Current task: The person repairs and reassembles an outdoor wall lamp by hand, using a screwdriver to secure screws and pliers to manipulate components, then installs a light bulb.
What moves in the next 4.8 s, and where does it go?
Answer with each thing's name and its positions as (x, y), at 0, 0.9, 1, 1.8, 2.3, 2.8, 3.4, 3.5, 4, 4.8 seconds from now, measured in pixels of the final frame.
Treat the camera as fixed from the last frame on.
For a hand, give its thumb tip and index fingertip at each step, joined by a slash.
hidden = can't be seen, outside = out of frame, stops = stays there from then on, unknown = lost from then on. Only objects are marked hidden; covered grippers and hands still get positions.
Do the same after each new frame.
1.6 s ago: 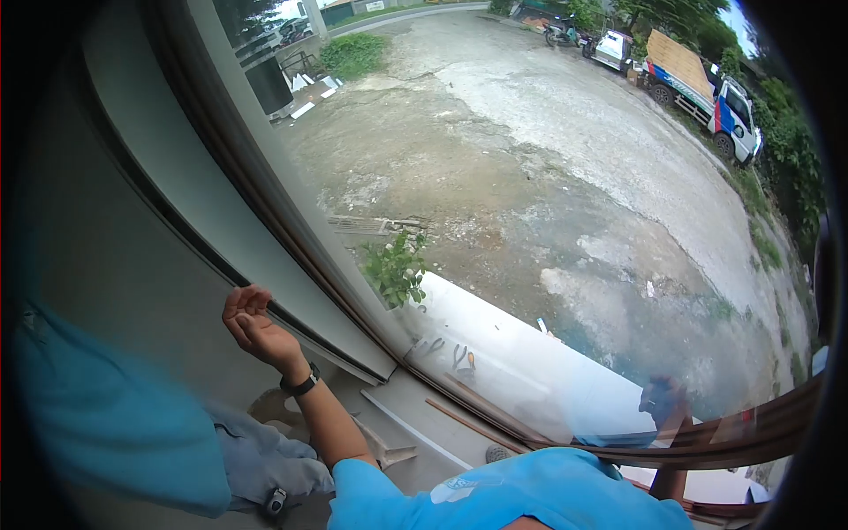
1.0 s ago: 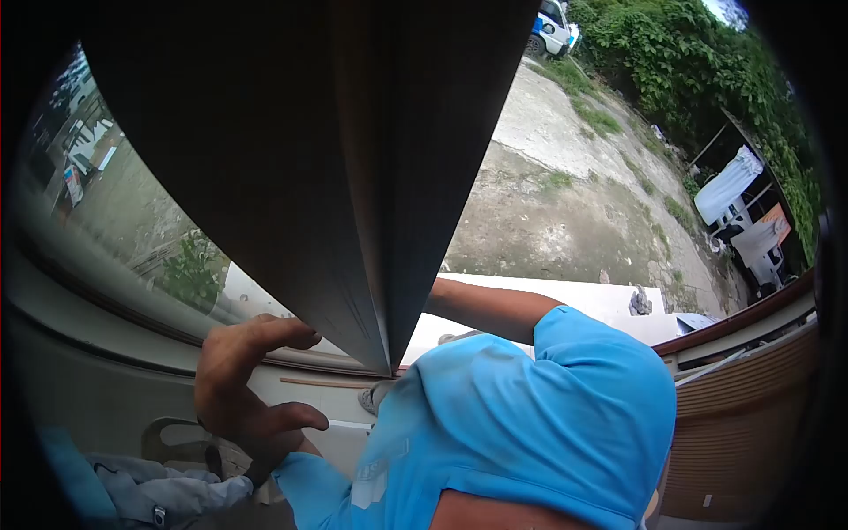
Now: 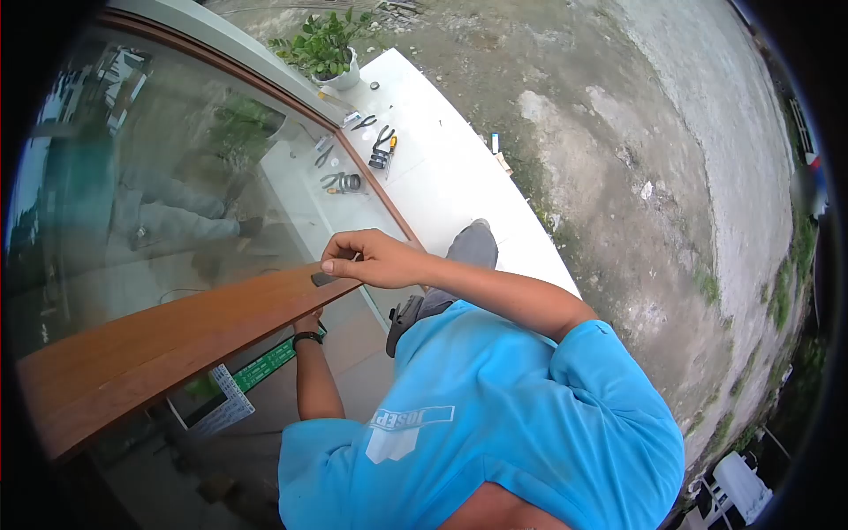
left hand: (297, 291)/(306, 291) (399, 78)/(395, 84) (394, 91)/(388, 100) (319, 84)/(323, 95) (347, 85)/(351, 96) (325, 63)/(331, 74) (351, 59)/(358, 70) (355, 63)/(361, 75) (439, 126)/(450, 135) (402, 140)/(405, 148)

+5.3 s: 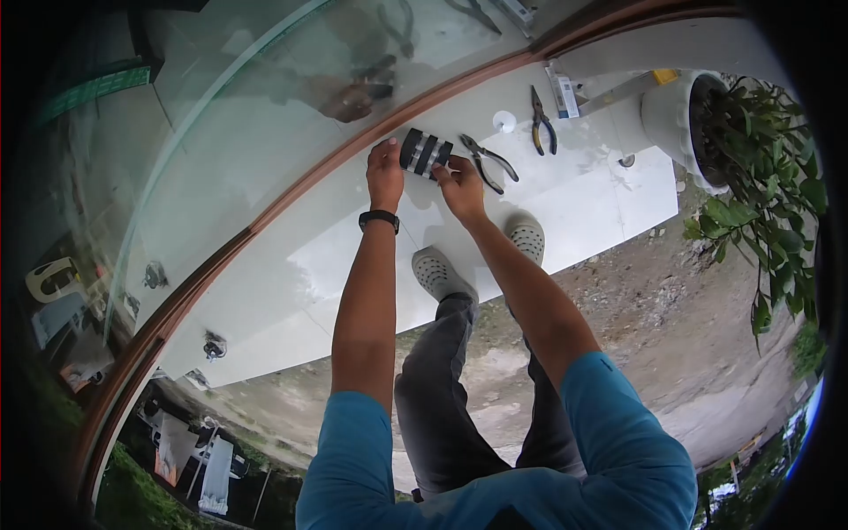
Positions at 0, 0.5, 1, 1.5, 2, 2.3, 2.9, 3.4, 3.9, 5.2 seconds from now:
yellow and black screwdriver: (426, 175) (409, 170) (432, 223) (420, 231) (427, 222) (436, 241) (520, 374) hidden hidden hidden
black lamp cover with clear stripes: (425, 154) (409, 152) (426, 163) (435, 201) (454, 198) (479, 218) (670, 497) hidden hidden hidden
left hand: (397, 144)/(391, 144) (457, 175)/(428, 179) (439, 223)/(432, 219) (418, 221)/(423, 220) (433, 215)/(436, 211) (458, 239)/(454, 231) outside/(608, 512) unknown
right hand: (437, 170)/(448, 162) (416, 183)/(396, 145) (410, 170)/(411, 144) (428, 174)/(426, 185) (459, 175)/(454, 181) (505, 186)/(482, 196) unknown

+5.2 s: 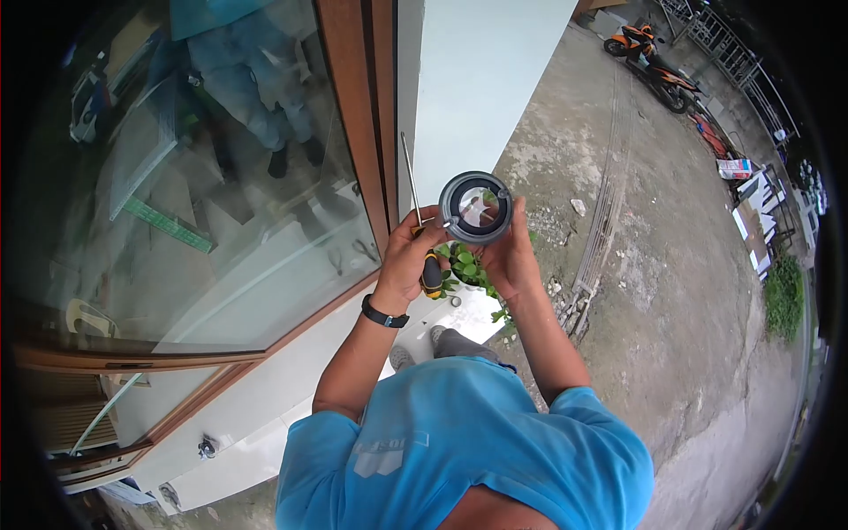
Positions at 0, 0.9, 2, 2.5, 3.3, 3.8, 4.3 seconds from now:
yellow and black screwdriver: (421, 228) (516, 157) (548, 48) (554, 48) (556, 36) stops
black lamp cover with clear stripes: (476, 208) (588, 120) (603, 6) stops
left hand: (439, 221)/(441, 209) (551, 146)/(533, 137) (577, 31)/(560, 32) (580, 27)/(563, 29) (580, 25)/(567, 19) stops
right hand: (524, 200)/(477, 201) (568, 157)/(588, 103) (603, 28)/(595, 4) (605, 23)/(599, 1) (615, 16)/outside (619, 7)/outside (620, 9)/outside

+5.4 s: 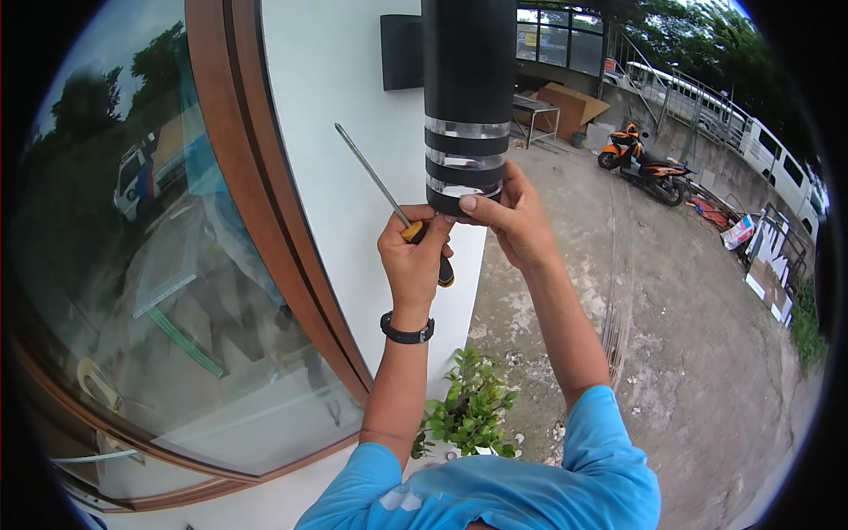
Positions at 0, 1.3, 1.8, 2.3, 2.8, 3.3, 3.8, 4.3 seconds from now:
yellow and black screwdriver: (411, 228) (429, 326) (430, 296) (429, 287) (444, 268) (435, 259) (439, 263) (435, 248)
left hand: (445, 213)/(437, 214) (434, 335)/(432, 311) (435, 306)/(436, 280) (441, 292)/(431, 281) (446, 274)/(450, 272) (440, 267)/(440, 261) (446, 256)/(447, 257) (448, 243)/(438, 250)

